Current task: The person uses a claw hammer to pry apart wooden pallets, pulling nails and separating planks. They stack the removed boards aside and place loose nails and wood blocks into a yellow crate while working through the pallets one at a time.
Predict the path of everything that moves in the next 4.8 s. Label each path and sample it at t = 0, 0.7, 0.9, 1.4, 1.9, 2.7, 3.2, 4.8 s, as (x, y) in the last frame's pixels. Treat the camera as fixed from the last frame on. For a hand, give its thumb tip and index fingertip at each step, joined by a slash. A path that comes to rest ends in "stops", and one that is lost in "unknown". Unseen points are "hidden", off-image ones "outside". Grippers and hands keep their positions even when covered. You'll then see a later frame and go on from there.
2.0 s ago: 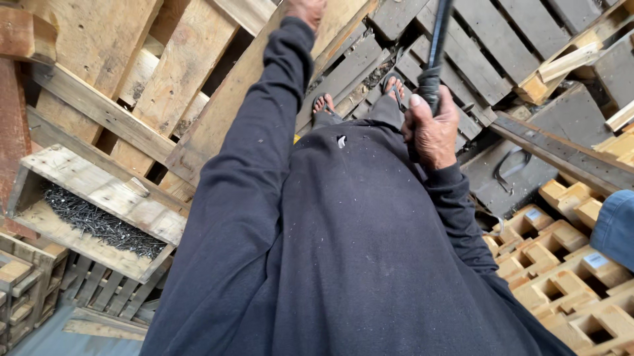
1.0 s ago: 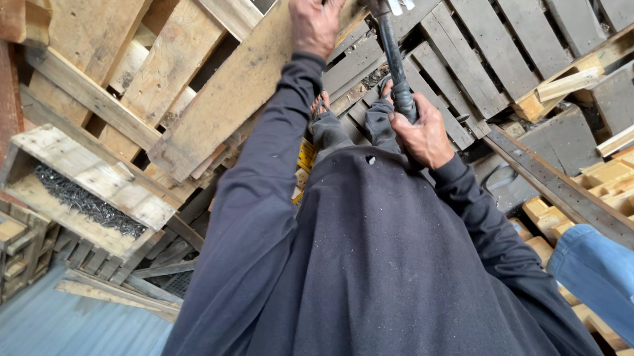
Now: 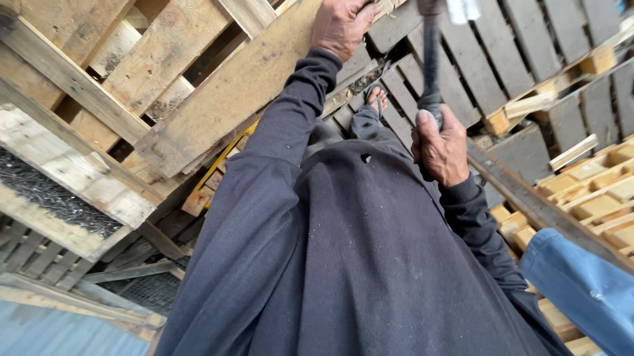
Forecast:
claw hammer: (431, 69) (407, 77) (420, 56) (404, 56) (415, 56) (610, 71) (623, 113) (408, 56)
left hand: (380, 8)/(373, 0) (348, 49)/outside (350, 50)/outside (352, 48)/outside (358, 41)/outside (322, 2)/outside (326, 2)/outside (301, 3)/(318, 14)
right hand: (420, 111)/(418, 118) (404, 119)/(399, 127) (414, 89)/(400, 104) (410, 78)/(395, 103) (410, 87)/(402, 98) (535, 151)/(501, 96) (575, 94)/(557, 89) (401, 99)/(403, 103)

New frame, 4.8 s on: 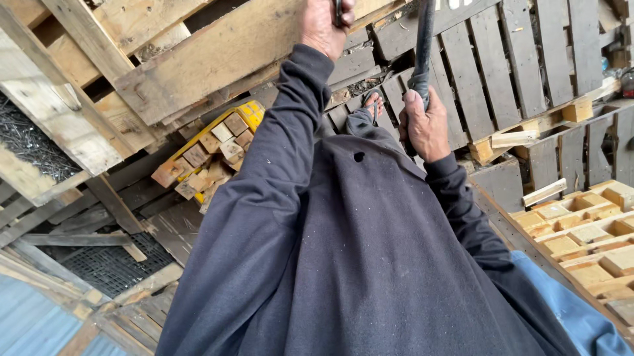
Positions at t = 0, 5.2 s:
light wooden pallet: (168, 30) (283, 43)
left hand: outside (199, 113)/(130, 90)
right hand: (409, 92)/(408, 99) (343, 8)/(336, 4)

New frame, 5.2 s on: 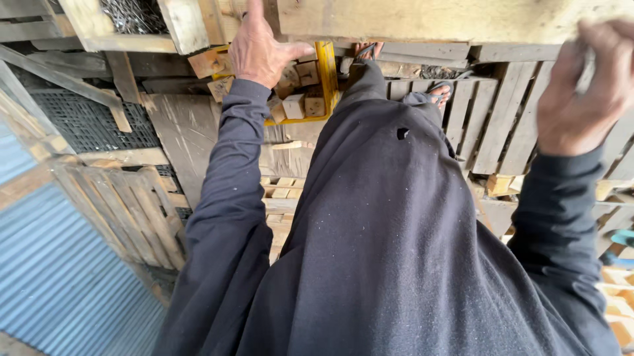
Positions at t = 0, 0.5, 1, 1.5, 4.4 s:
light wooden pallet: (426, 15) (437, 14) (407, 13) (374, 12) (357, 22)
right hand: (565, 50)/(562, 42) (440, 70)/(479, 40) (400, 88)/(415, 71) (423, 66)/(467, 32) (436, 133)/(455, 107)

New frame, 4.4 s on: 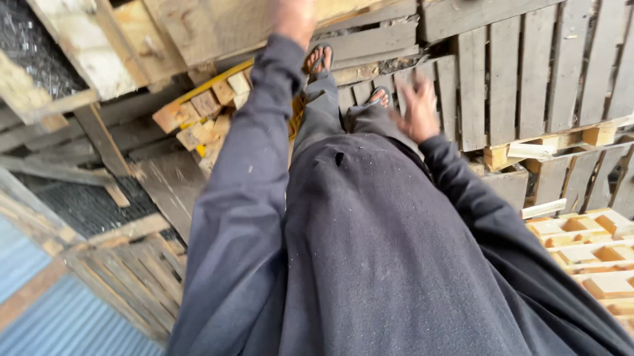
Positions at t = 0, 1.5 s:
left hand: outside (221, 22)/(237, 52)
right hand: (388, 112)/(396, 80) outside

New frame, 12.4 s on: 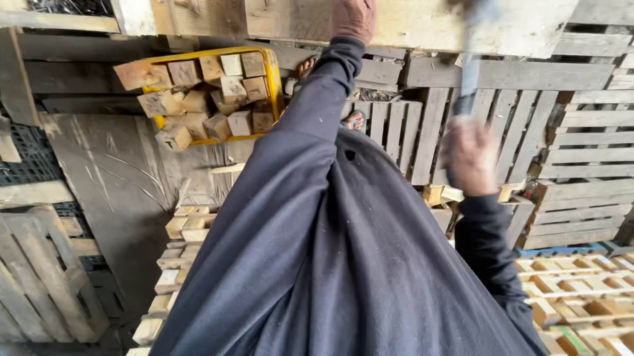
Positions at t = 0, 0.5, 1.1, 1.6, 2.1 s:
claw hammer: (468, 79) (435, 94) (428, 96) (408, 56) outside
right hand: (456, 128)/(450, 132) (430, 125)/(427, 134) (417, 131)/(410, 142) (401, 95)/(401, 108) (425, 36)/(443, 44)

